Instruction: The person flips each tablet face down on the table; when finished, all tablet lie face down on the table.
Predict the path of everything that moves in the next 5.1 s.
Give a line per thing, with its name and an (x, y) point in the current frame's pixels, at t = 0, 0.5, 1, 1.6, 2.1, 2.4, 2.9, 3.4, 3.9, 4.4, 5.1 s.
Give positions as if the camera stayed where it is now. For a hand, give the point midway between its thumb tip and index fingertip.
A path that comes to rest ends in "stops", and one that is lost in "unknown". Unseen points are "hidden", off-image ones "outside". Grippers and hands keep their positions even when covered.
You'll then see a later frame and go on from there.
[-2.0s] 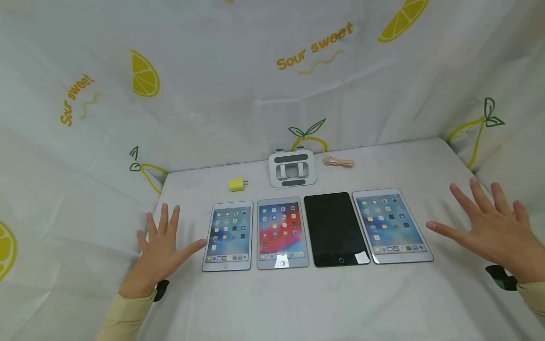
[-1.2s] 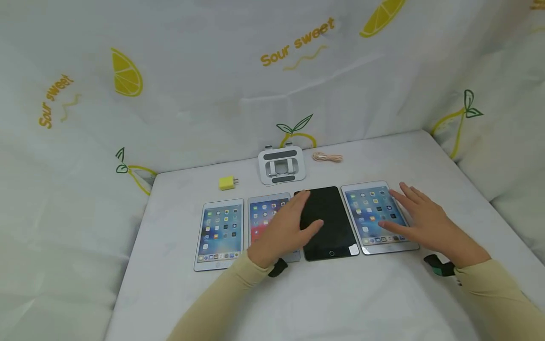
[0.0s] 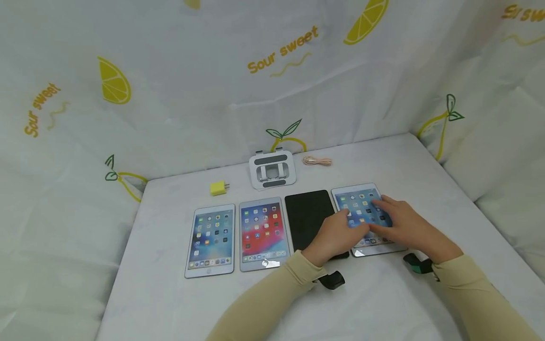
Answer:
large gold tablet with white bezel: (368, 219) (368, 219) (369, 219) (366, 216) (362, 214) (360, 213) (357, 211) (353, 211) (354, 211) (355, 211) (366, 212)
left hand: (365, 217) (363, 214) (361, 211) (356, 203) (353, 199) (355, 198) (354, 195) (356, 193) (358, 193) (357, 194) (360, 204)
right hand: (378, 215) (376, 215) (372, 213) (366, 211) (362, 208) (362, 207) (358, 206) (357, 204) (359, 203) (361, 200) (381, 197)

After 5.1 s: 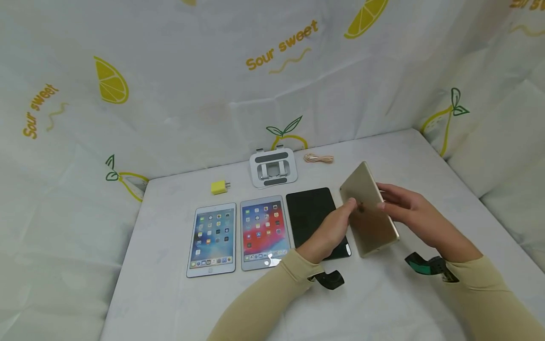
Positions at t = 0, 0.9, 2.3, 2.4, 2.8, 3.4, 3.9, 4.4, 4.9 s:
space gray tablet with black screen: (317, 224) (317, 224) (317, 224) (317, 224) (317, 224) (317, 224) (312, 222) (309, 221) (304, 219)
left hand: (362, 202) (362, 204) (347, 203) (331, 204) (305, 208) (305, 204) (295, 198) (291, 196) (287, 191)
right hand: (383, 195) (403, 201) (375, 205) (356, 205) (321, 210) (320, 211) (315, 208) (309, 206) (304, 206)

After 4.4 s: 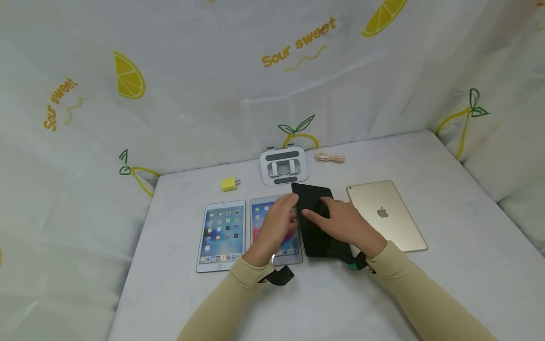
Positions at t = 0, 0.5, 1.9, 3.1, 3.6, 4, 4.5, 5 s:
space gray tablet with black screen: (320, 221) (315, 219) (306, 218) (313, 216) (322, 215) (335, 219) (334, 221) (332, 222)
left hand: (303, 195) (299, 190) (302, 190) (311, 194) (317, 204) (319, 208) stops
right hand: (320, 206) (315, 206) (308, 205) (314, 200) (331, 197) (354, 203) (356, 208) (354, 213)

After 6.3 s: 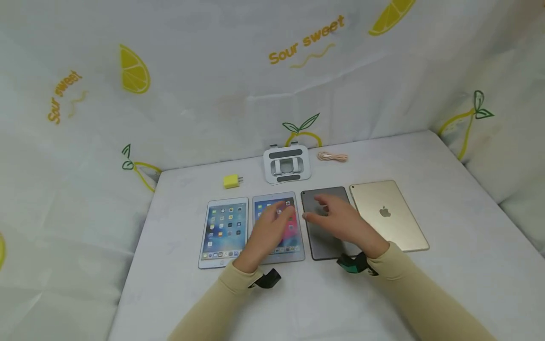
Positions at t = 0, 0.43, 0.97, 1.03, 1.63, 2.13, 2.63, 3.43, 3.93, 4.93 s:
gold tablet with red wallpaper: (278, 227) (278, 227) (278, 227) (278, 227) (278, 227) (276, 226) (275, 223) (273, 219) (270, 218) (275, 218)
left hand: (295, 205) (273, 215) (273, 216) (272, 215) (268, 208) (263, 205) (263, 201) (264, 195) (269, 195) (272, 197)
right hand: (315, 208) (284, 217) (283, 219) (283, 219) (284, 219) (282, 218) (280, 216) (273, 214) (270, 212) (275, 208)

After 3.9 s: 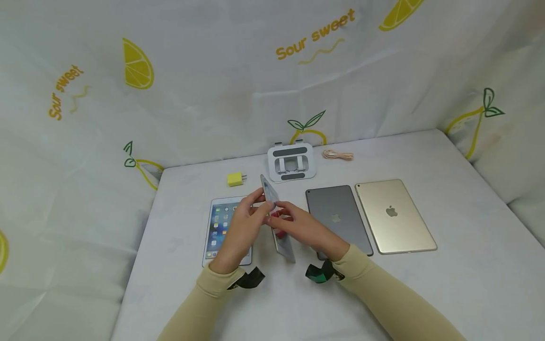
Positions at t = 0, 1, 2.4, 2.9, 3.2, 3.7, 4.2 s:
gold tablet with red wallpaper: (276, 218) (281, 217) (288, 221) (285, 224) stops
right hand: (275, 211) (281, 208) (306, 213) (308, 217) stops

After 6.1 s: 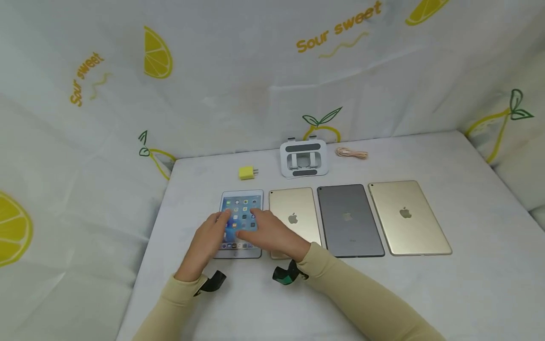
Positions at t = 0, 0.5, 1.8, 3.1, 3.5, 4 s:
small gold tablet with blue wallpaper: (239, 224) (239, 224) (244, 215) (246, 213) (257, 213) (263, 216)
left hand: (230, 212) (225, 210) (236, 194) (244, 192) (255, 194) (259, 199)
right hand: (249, 222) (250, 222) (250, 212) (248, 209) (261, 203) (273, 205)

